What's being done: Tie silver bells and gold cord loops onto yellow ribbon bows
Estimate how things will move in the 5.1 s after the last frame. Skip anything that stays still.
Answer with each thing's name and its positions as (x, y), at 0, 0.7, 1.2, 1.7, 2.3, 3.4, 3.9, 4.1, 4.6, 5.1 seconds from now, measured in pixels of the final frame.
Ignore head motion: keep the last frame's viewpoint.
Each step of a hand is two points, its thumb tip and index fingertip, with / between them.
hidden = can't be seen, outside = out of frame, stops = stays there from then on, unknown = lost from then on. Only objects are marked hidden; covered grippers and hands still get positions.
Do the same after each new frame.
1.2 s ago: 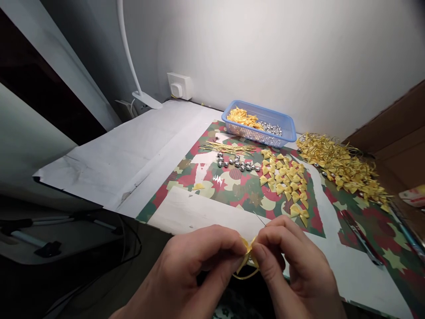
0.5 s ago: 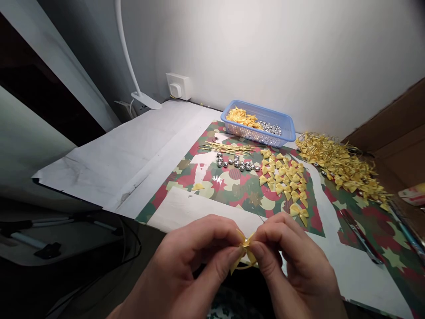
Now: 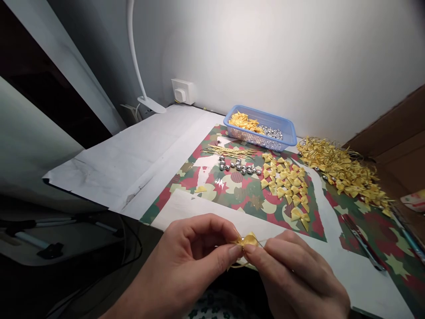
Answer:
yellow ribbon bow with silver bell and gold cord loop: (246, 243) (242, 239) (240, 245) (243, 249) (241, 246) (246, 249) (243, 247) (246, 253) stops
sewing needle with thread: (263, 241) (256, 217) hidden hidden hidden hidden hidden hidden (253, 253) (253, 256)
left hand: (251, 248)/(242, 249) (245, 244)/(238, 242) (242, 250)/(235, 249) (243, 254)/(240, 255) (244, 243)/(233, 238) (251, 248)/(238, 248) (244, 249)/(237, 248) (248, 257)/(239, 252) (249, 255)/(238, 248) (252, 256)/(241, 251)
right hand: (261, 256)/(247, 253) (255, 246)/(251, 257) (268, 242)/(265, 257) (256, 225)/(245, 236) (266, 230)/(256, 238) (264, 225)/(255, 241) unknown

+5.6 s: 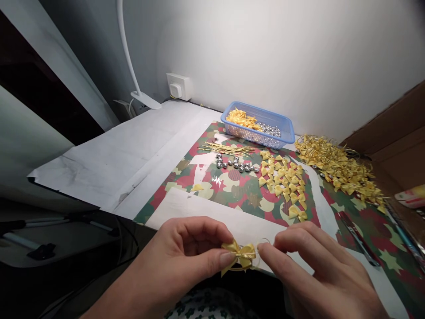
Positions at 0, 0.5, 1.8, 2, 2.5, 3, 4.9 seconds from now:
yellow ribbon bow with silver bell and gold cord loop: (241, 254) (241, 249) (243, 258) (240, 258) (241, 263) (243, 261) (238, 240)
left hand: (244, 255)/(235, 249) (244, 251)/(234, 242) (246, 255)/(240, 254) (244, 263)/(239, 257) (243, 265)/(239, 261) (245, 266)/(239, 261) (239, 233)/(230, 232)

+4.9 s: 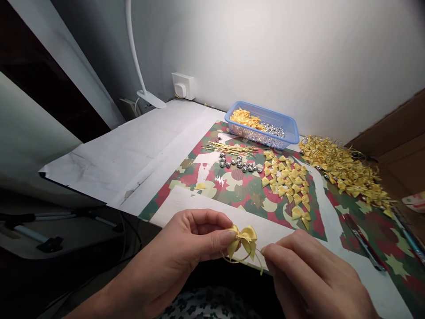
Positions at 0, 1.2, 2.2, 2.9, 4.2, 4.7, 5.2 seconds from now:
yellow ribbon bow with silver bell and gold cord loop: (242, 238) (243, 243) (244, 245) (243, 248) (241, 227) (234, 210) (240, 220)
sewing needle with thread: hidden (251, 248) (251, 249) (251, 253) hidden hidden (296, 232)
left hand: (243, 231)/(233, 230) (250, 240)/(237, 237) (249, 242)/(237, 238) (248, 243)/(239, 242) (234, 230)/(240, 229) (231, 206)/(228, 208) (241, 212)/(233, 217)

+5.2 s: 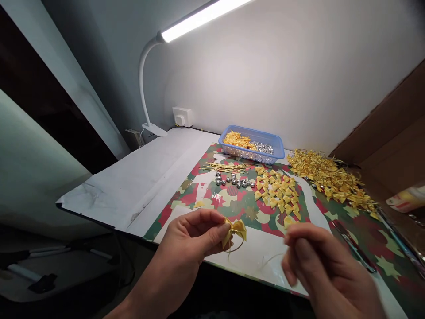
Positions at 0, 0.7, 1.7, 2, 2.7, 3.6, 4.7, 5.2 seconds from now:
yellow ribbon bow with silver bell and gold cord loop: (234, 229) (240, 234) (235, 233) (236, 233) (240, 240) (241, 240) (221, 218) (236, 225)
sewing needle with thread: (282, 237) hidden (233, 256) (242, 239) hidden hidden hidden hidden
left hand: (235, 222)/(228, 227) (243, 227)/(240, 229) (233, 231)/(227, 230) (235, 231)/(227, 229) (232, 241)/(235, 246) (238, 240)/(239, 242) (221, 219)/(226, 222) (238, 230)/(241, 241)
right hand: (297, 248)/(283, 239) (247, 223)/(250, 252) (236, 254)/(241, 271) (250, 249)/(243, 248) (259, 240)/(248, 241) (249, 242)/(238, 254) unknown

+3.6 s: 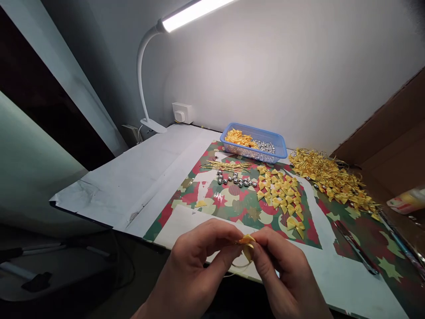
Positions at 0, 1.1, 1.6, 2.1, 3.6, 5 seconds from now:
yellow ribbon bow with silver bell and gold cord loop: (246, 243) (224, 218) (240, 226) (245, 226) (239, 224) (234, 224)
left hand: (244, 243)/(246, 245) (224, 220)/(230, 222) (242, 231)/(245, 242) (250, 234)/(245, 241) (244, 236)/(241, 248) (233, 227)/(232, 243)

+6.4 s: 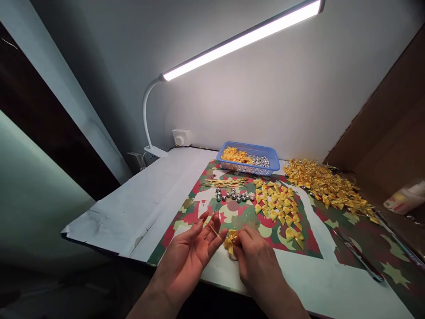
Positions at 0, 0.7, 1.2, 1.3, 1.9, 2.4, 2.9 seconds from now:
left hand: (203, 222)/(209, 212) (227, 230)/(226, 218) (231, 239)/(232, 240) (230, 237)/(230, 233) (228, 238)/(233, 245) (229, 239)/(231, 243) (228, 235)/(231, 241)
right hand: (241, 244)/(236, 252) (254, 242)/(255, 250) (252, 246)/(251, 253) (251, 246)/(250, 253) (251, 244)/(250, 251) (255, 244)/(260, 256) (259, 251)/(262, 265)

